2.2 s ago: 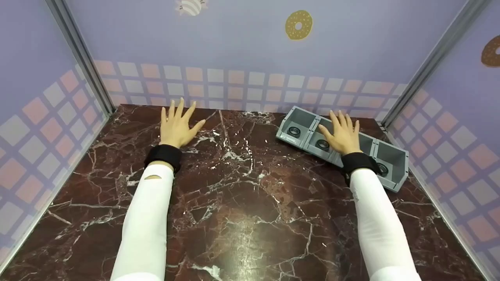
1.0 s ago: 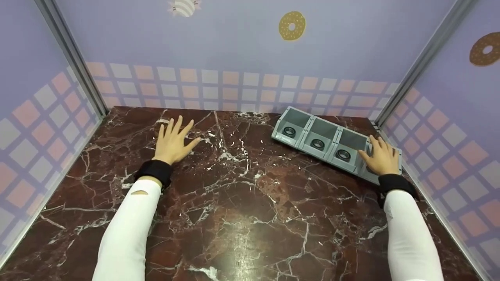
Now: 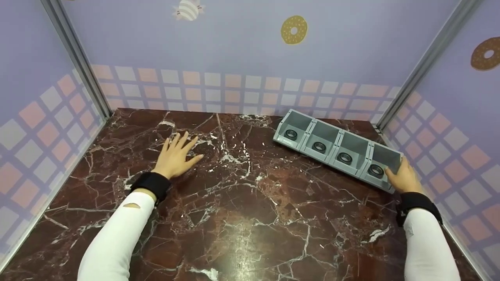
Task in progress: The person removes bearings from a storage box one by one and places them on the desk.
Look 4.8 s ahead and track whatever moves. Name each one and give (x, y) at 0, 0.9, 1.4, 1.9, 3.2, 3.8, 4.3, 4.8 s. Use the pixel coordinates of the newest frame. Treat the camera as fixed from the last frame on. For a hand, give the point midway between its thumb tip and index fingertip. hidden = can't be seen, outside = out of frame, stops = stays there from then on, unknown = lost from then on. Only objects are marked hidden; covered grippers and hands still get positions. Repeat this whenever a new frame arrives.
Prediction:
gray four-compartment storage box: (336, 149) (337, 150) (337, 150) (336, 150) (325, 149) (316, 150) (308, 151) (299, 151)
black ring bearing: (376, 171) (376, 171) (376, 171) (376, 171) (365, 168) (357, 167) (350, 166) (341, 165)
right hand: (391, 160) (393, 173) (391, 174) (391, 173) (381, 168) (371, 167) (365, 164) (355, 162)

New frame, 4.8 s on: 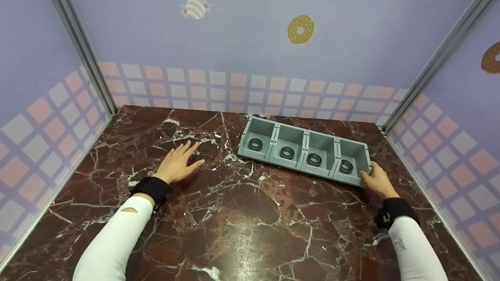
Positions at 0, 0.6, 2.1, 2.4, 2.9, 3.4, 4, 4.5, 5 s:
gray four-compartment storage box: (303, 151) (295, 153) (273, 158) (269, 159) (265, 160) (262, 160) (258, 161) stops
black ring bearing: (345, 166) (338, 167) (317, 168) (314, 168) (310, 168) (307, 168) stops
left hand: (198, 149) (201, 149) (203, 150) (202, 151) (199, 150) (195, 151) (191, 154) stops
right hand: (359, 164) (352, 164) (332, 165) (329, 165) (324, 164) (321, 165) stops

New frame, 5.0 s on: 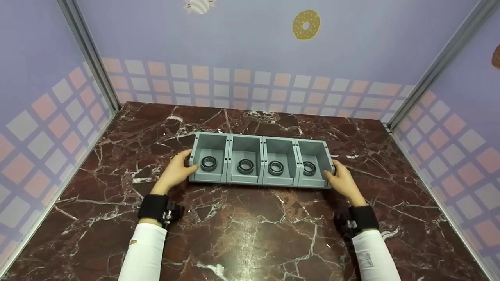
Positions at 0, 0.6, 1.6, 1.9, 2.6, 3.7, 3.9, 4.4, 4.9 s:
right hand: (324, 163) (324, 163) (323, 162) (325, 160) (326, 154) (305, 158) (304, 158) stops

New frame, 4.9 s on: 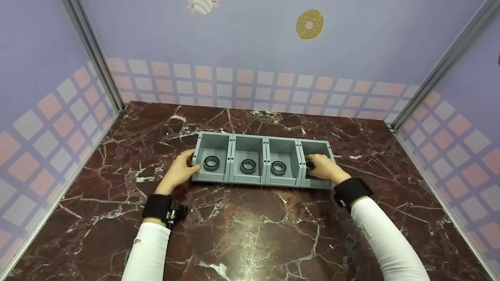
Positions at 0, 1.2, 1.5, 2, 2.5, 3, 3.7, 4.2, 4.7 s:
black ring bearing: (311, 166) (310, 166) (310, 165) (310, 165) (312, 163) (315, 160) (318, 159) (322, 162) (325, 167)
right hand: (304, 162) (306, 167) (305, 167) (305, 166) (307, 163) (308, 157) (309, 156) (312, 159) (316, 165)

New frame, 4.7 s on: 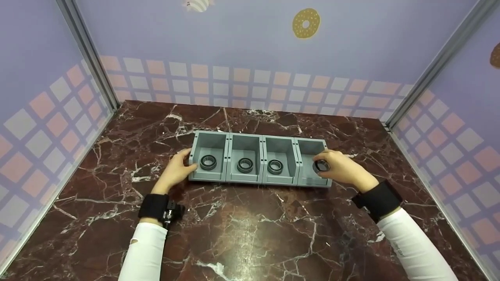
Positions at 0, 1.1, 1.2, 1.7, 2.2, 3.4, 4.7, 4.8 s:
black ring bearing: (322, 165) (326, 187) (327, 189) (326, 200) (322, 210) (319, 222) stops
right hand: (312, 164) (317, 186) (317, 188) (317, 198) (312, 208) (309, 221) stops

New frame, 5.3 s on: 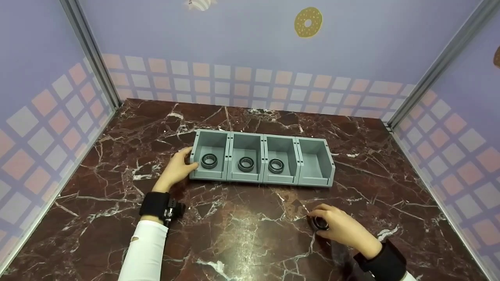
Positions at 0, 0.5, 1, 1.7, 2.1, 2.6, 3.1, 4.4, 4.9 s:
right hand: (309, 220) (309, 219) (310, 211) (310, 201) (308, 193) (304, 182) (299, 170) (281, 151) (275, 150)

